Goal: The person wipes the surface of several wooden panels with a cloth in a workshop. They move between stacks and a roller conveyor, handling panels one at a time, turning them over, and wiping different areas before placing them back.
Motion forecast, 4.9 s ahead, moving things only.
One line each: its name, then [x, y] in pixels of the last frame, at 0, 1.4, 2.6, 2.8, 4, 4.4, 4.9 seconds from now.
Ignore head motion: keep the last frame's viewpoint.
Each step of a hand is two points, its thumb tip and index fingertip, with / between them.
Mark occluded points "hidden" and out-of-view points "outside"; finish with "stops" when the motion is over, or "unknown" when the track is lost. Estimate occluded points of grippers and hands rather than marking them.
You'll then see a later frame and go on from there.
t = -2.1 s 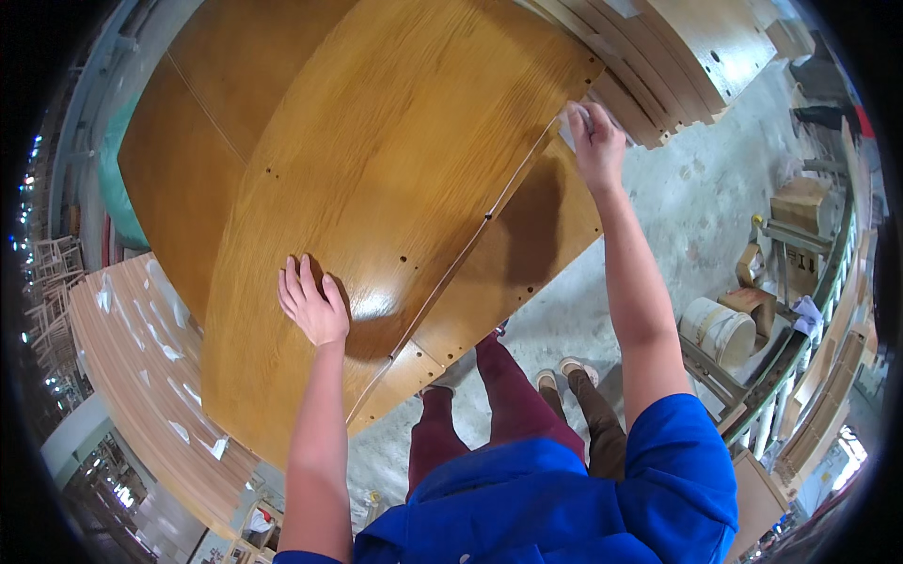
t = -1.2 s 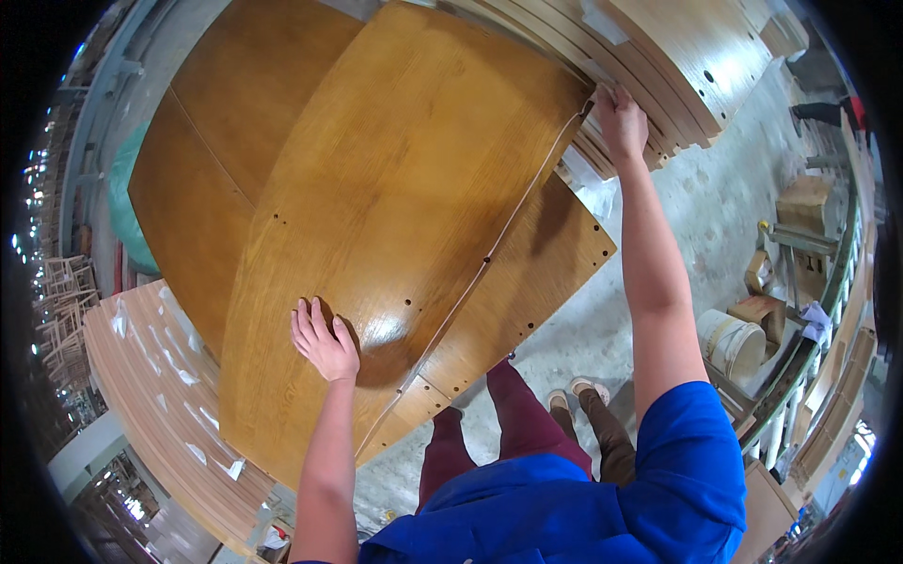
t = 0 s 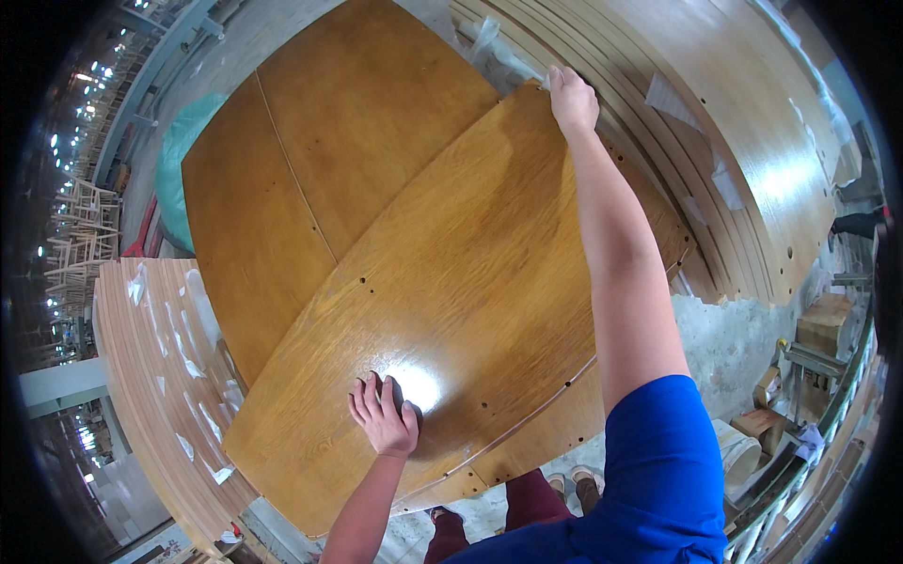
small white glue bag: [550, 80] [626, 144] [695, 227] [696, 233] [370, 256] [407, 292] [488, 383]
left hand: [404, 404]/[386, 379] [402, 397]/[383, 372] [398, 394]/[380, 370] [402, 391]/[384, 368] [414, 389]/[397, 367] stops
right hand: [552, 67]/[559, 80] [631, 130]/[631, 137] [699, 216]/[697, 216] [701, 223]/[700, 218] [356, 255]/[375, 244] [394, 293]/[411, 284] [480, 383]/[495, 376]

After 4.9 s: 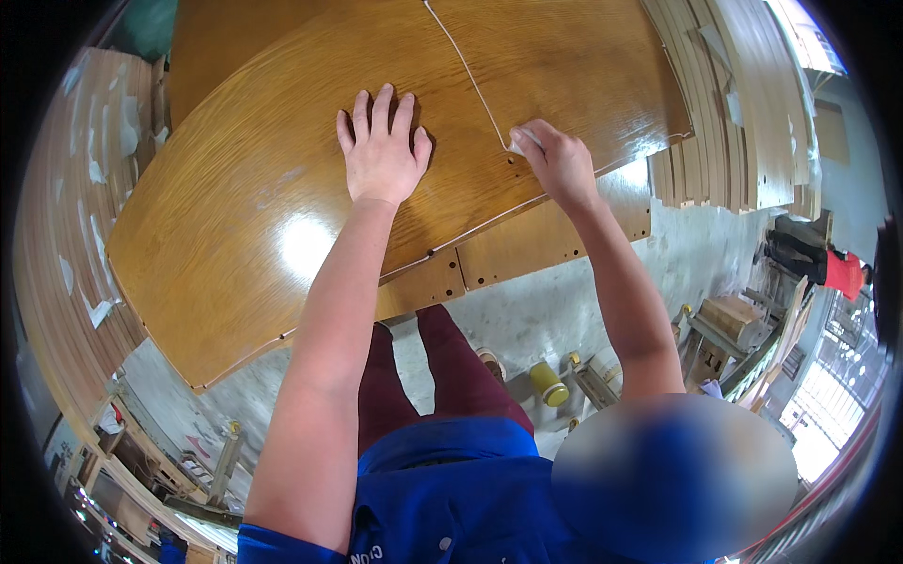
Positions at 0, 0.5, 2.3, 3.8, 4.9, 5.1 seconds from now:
small white glue bag: [521, 142] [528, 161] [610, 462] [710, 442] [775, 374] [776, 376]
light purple cloth: [711, 389] [711, 389] [711, 389] [710, 400] [786, 371] [788, 371]
left hand: [418, 130]/[409, 97] [420, 128]/[409, 95] [633, 313]/[631, 309] [706, 392]/[702, 385] [783, 355]/[779, 356] [781, 361]/[778, 361]
right hand: [518, 135]/[527, 140] [525, 155]/[535, 159] [618, 462]/[626, 452] [707, 450]/[710, 444] [778, 370]/[775, 374] [778, 372]/[776, 374]

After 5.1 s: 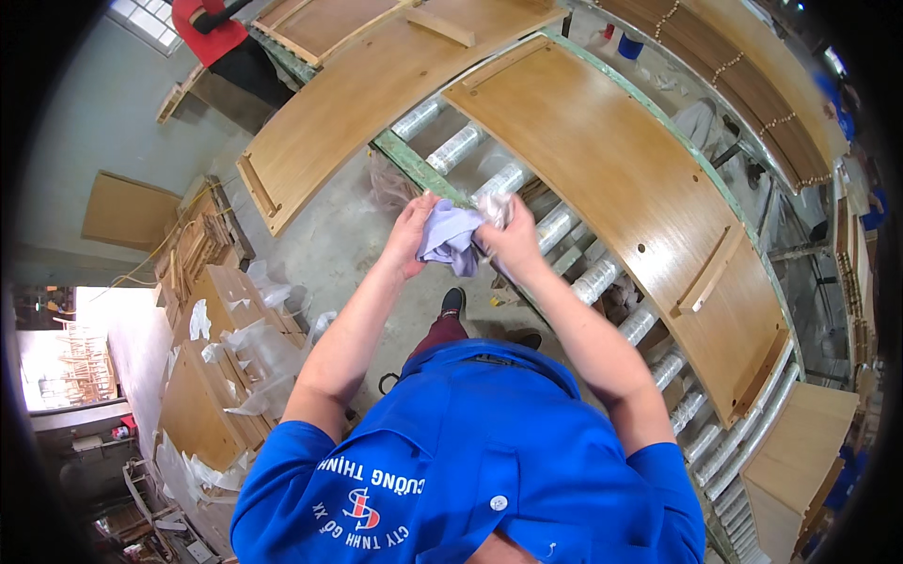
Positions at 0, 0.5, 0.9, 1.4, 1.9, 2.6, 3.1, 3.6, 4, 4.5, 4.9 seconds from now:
small white glue bag: [494, 211] [472, 116] [436, 145] [528, 244] [539, 323] [582, 378] [577, 489] [568, 483] [561, 478] [586, 463] [625, 434]
light purple cloth: [450, 235] [408, 188] [374, 190] [419, 177] [406, 178] [403, 162] stops
left hand: [436, 200]/[444, 196] [381, 200]/[386, 191] [375, 180]/[379, 172] [408, 126]/[404, 116] [411, 171]/[440, 148] [548, 382]/[555, 373] [554, 478]/[556, 469] [542, 480]/[535, 481] [531, 477]/[526, 468] [566, 460]/[554, 471] [605, 436]/[597, 427]
right hand: [479, 226]/[486, 202] [455, 127]/[460, 111] [420, 155]/[427, 140] [520, 226]/[529, 223] [541, 315]/[547, 302] [599, 390]/[601, 370] [579, 495]/[587, 483] [576, 492]/[581, 479] [570, 481]/[572, 469] [593, 465]/[598, 450] [630, 439]/[632, 423]

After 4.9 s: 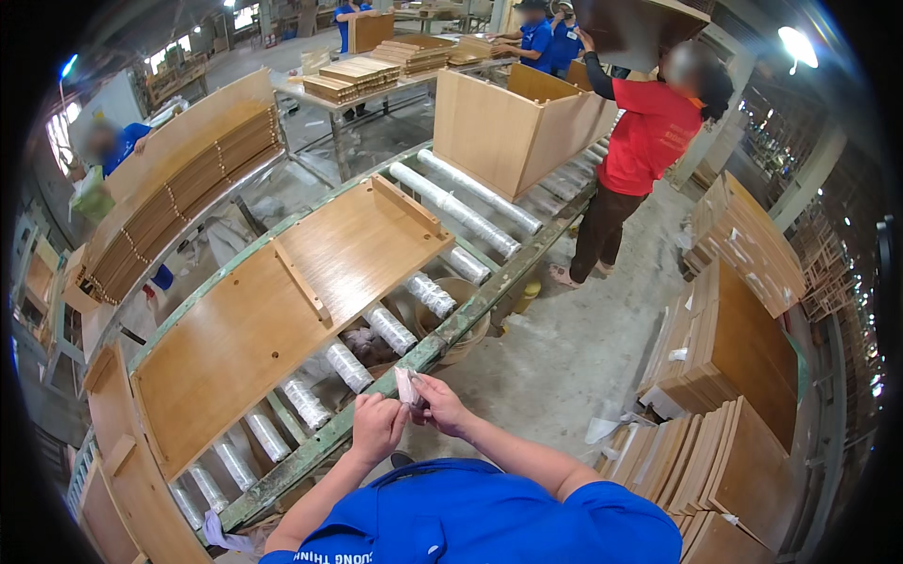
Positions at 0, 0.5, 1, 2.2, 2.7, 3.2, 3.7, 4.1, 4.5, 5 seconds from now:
small white glue bag: [408, 388] [386, 342] [447, 231] [375, 182] [398, 200] [435, 231] [406, 191] [376, 176] [373, 178] [382, 184]
left hand: [406, 411]/[401, 418] [390, 363]/[388, 366] [395, 263]/[389, 252] [380, 273]/[372, 259] stops
right hand: [414, 381]/[398, 382] [392, 342]/[382, 334] [442, 233]/[435, 227] [375, 183]/[382, 184] [397, 202]/[405, 202] [432, 231]/[440, 231] [409, 186]/[405, 191] [373, 172]/[378, 180] [371, 175]/[377, 181] [379, 180]/[386, 187]

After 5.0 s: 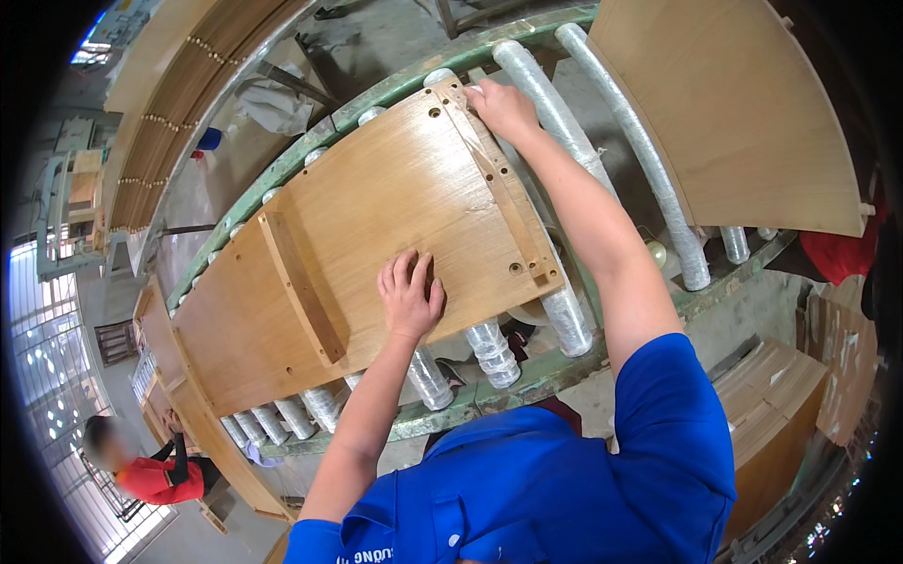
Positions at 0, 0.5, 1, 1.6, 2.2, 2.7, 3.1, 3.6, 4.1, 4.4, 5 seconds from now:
small white glue bag: [473, 93] [511, 149] [513, 155] [557, 239] [566, 260] [599, 313] [609, 375] [663, 433] [653, 436] [630, 446] [628, 435]
long wooden panel with three battens: [322, 276] [322, 276] [322, 276] [322, 276] [322, 276] [310, 269] [325, 263] [396, 312] [466, 362] [449, 361] [382, 409]
left hand: [437, 282]/[428, 256] [436, 279]/[427, 253] [437, 279]/[427, 253] [434, 275]/[426, 251] [436, 275]/[426, 252] [330, 284]/[289, 273] [324, 283]/[309, 259] [407, 344]/[399, 319] [462, 402]/[458, 372] [447, 395]/[439, 354] [366, 451]/[342, 444]
right hand: [467, 90]/[482, 96] [504, 148]/[517, 153] [507, 155]/[523, 159] [551, 240]/[564, 242] [559, 262]/[574, 262] [633, 297]/[594, 296] [641, 373]/[611, 366] [684, 438]/[672, 419] [672, 439]/[658, 424] [647, 455]/[632, 439] [646, 429]/[628, 428]

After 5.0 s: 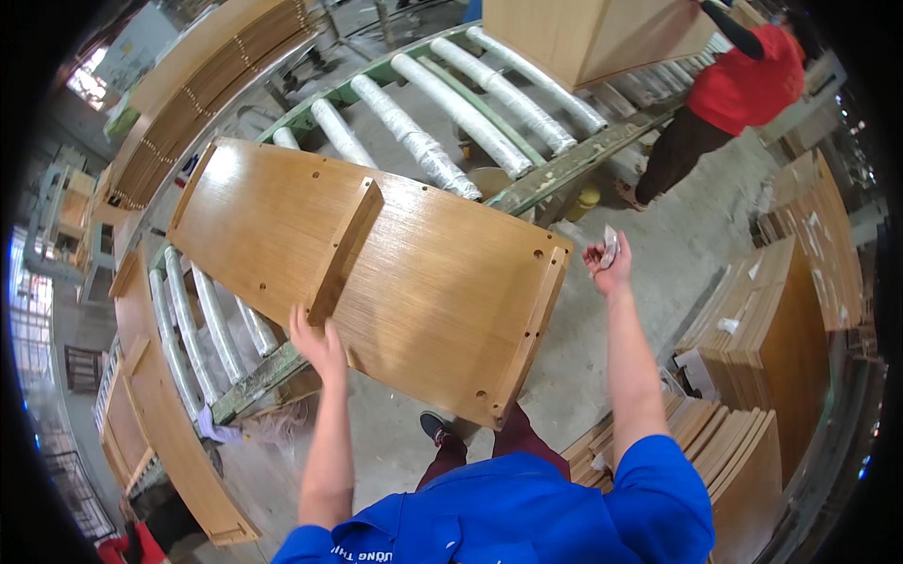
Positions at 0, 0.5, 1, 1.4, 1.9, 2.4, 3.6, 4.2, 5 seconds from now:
small white glue bag: [608, 248] [530, 225] [584, 332] [509, 417] [462, 408] [519, 348] [491, 74] [466, 58] [570, 113]
long wooden panel with three battens: [353, 261] [334, 268] [368, 262] [399, 241] [368, 238] [314, 244] [298, 212] [311, 165] [334, 170]
left hand: [333, 323]/[307, 305] [371, 371]/[349, 375] [365, 380]/[338, 369] [263, 367]/[246, 349] [372, 446]/[400, 431] [258, 464]/[277, 450] [301, 320]/[271, 316] [264, 303]/[249, 309] [255, 284]/[239, 278]
right hand: [621, 232]/[603, 237] [525, 235]/[529, 226] [571, 334]/[579, 326] [496, 411]/[499, 407] [453, 412]/[454, 406] [512, 346]/[510, 346] [509, 61]/[476, 64] [474, 40]/[462, 54] [580, 105]/[566, 97]

